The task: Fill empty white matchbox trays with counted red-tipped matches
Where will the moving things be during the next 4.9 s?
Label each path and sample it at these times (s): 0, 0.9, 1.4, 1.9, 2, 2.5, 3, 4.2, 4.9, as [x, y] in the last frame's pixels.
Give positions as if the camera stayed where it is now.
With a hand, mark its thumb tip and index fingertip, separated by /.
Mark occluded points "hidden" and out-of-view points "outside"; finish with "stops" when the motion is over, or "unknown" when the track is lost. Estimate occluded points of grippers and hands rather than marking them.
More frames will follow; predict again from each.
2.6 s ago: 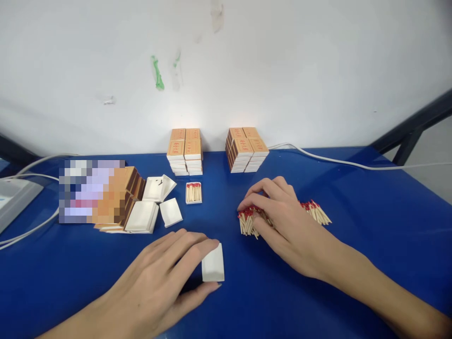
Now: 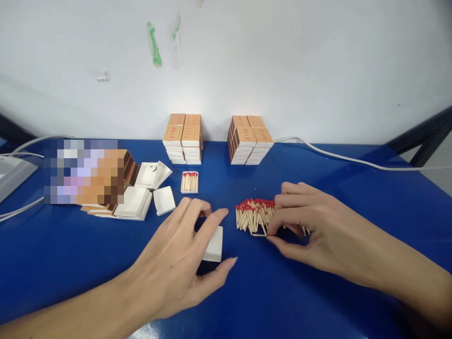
red-tipped match: [260, 234] [245, 274] [232, 251] [237, 235] [237, 235] [237, 235] [237, 232] [228, 234] [224, 235]
left hand: [227, 251]/[229, 213] [229, 265]/[233, 261] [228, 259]/[231, 242] [219, 250]/[223, 231] [218, 247]/[221, 231] [234, 281]/[247, 249] [241, 292]/[246, 245] [238, 286]/[238, 246] [230, 283]/[232, 265]
right hand: [270, 232]/[277, 243] [269, 275]/[264, 286] [239, 237]/[242, 245] [238, 219]/[229, 213] [252, 205]/[247, 209] [288, 234]/[285, 240] [285, 234]/[281, 240] [263, 241]/[265, 254] [269, 225]/[275, 237]

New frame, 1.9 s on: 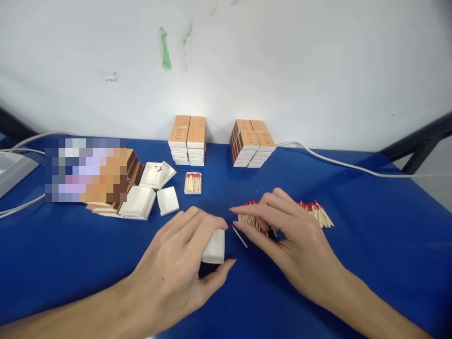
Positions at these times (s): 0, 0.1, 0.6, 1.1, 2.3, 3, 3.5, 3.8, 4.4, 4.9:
red-tipped match: [240, 236] [240, 236] [240, 236] [241, 233] [232, 234] [228, 235] stops
red-tipped match: hidden hidden hidden hidden hidden hidden [265, 228] [268, 224] [231, 234] [232, 233]
left hand: [223, 250]/[228, 231] [222, 247]/[225, 231] [237, 280]/[251, 249] [244, 291]/[250, 245] [243, 285]/[242, 246] [234, 283]/[236, 265] [246, 286]/[245, 259] [243, 285]/[237, 260] [235, 269]/[228, 241] [232, 259]/[227, 226]
right hand: [242, 219]/[234, 214] [257, 206]/[252, 209] [289, 236]/[286, 241] [286, 235]/[283, 241] [266, 241]/[268, 254] [272, 226]/[278, 237] [275, 230]/[276, 242] [279, 221]/[282, 239] [246, 235]/[247, 253] [249, 238]/[241, 246]

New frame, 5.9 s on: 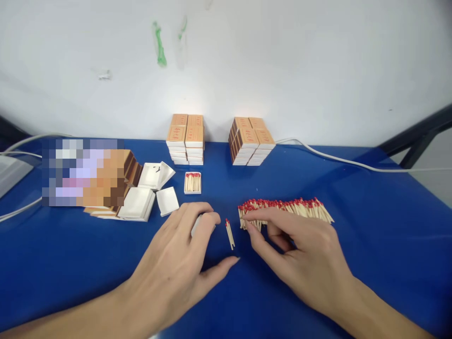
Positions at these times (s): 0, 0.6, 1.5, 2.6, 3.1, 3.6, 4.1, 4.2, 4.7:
empty white matchbox tray: [199, 224] [203, 232] [206, 249] stops
red-tipped match: hidden hidden hidden hidden hidden [255, 219] [232, 222] [227, 222] [227, 230]
left hand: [226, 247]/[222, 223] [231, 245]/[219, 210] [220, 260]/[228, 223] [227, 260]/[234, 221] [223, 263]/[227, 216] [222, 261]/[226, 215] [223, 266]/[212, 217] [221, 272]/[213, 218] [221, 265]/[224, 227]
right hand: [255, 221]/[247, 222] [257, 230]/[246, 235] [246, 240]/[238, 242] [269, 215]/[274, 228] [265, 219]/[265, 226] [266, 220]/[263, 228] [241, 225]/[240, 231] [240, 224]/[239, 231] [250, 232]/[242, 239]

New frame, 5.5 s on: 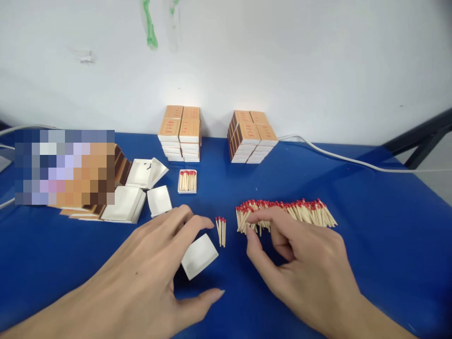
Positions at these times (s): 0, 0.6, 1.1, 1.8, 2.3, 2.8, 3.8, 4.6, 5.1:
red-tipped match: hidden hidden [245, 223] [238, 240] [231, 250] [225, 230] hidden hidden hidden
left hand: [207, 276]/[214, 228] [197, 282]/[207, 241] [200, 283]/[210, 242] [197, 285]/[204, 249] [193, 286]/[199, 254] [198, 292]/[216, 250] [201, 290]/[213, 232] [199, 291]/[210, 239] [201, 288]/[217, 226]
right hand: [255, 226]/[250, 224] [244, 235]/[259, 209] [246, 227]/[258, 215] [241, 236]/[237, 222] [245, 250]/[247, 256] [240, 235]/[240, 248] [258, 229]/[246, 235] [236, 215]/[239, 219] [236, 221]/[236, 225]

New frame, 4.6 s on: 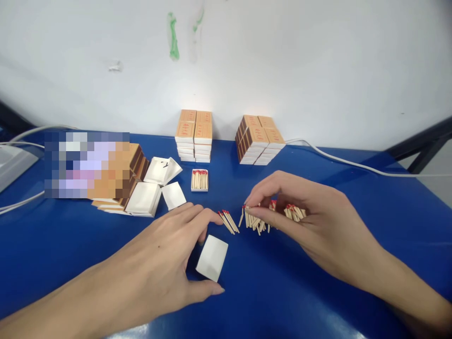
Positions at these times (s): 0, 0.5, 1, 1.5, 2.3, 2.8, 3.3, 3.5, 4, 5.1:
red-tipped match: hidden [251, 214] [245, 208] [232, 217] [223, 222] [224, 222] [225, 223] [225, 223] hidden hidden
left hand: [212, 281]/[222, 232] [214, 278]/[229, 220] [210, 276]/[227, 219] [209, 278]/[215, 230] [211, 275]/[216, 230] [214, 270]/[220, 223] [212, 270]/[223, 226] [211, 269]/[210, 228] [209, 271]/[214, 230] [212, 268]/[222, 229]
right hand: [250, 208]/[252, 212] [251, 213]/[250, 217] [248, 206]/[249, 211] [245, 223]/[235, 224] [251, 210]/[249, 219] [249, 215]/[242, 220] [249, 217]/[240, 221] [252, 212]/[247, 217] stops

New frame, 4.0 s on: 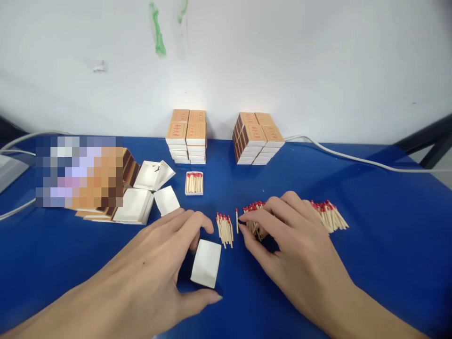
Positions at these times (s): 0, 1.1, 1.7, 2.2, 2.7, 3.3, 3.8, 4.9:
left hand: [204, 281]/[208, 238] [207, 279]/[217, 236] [209, 280]/[220, 237] [210, 280]/[221, 236] [211, 279]/[219, 238] [210, 277]/[218, 236] [211, 285]/[217, 240] [210, 284]/[215, 242]
right hand: [247, 218]/[243, 225] [249, 217]/[244, 223] [241, 216]/[244, 222] [252, 214]/[248, 222] [254, 214]/[252, 223] [248, 219]/[248, 228] [260, 214]/[255, 220] [246, 218]/[250, 231]

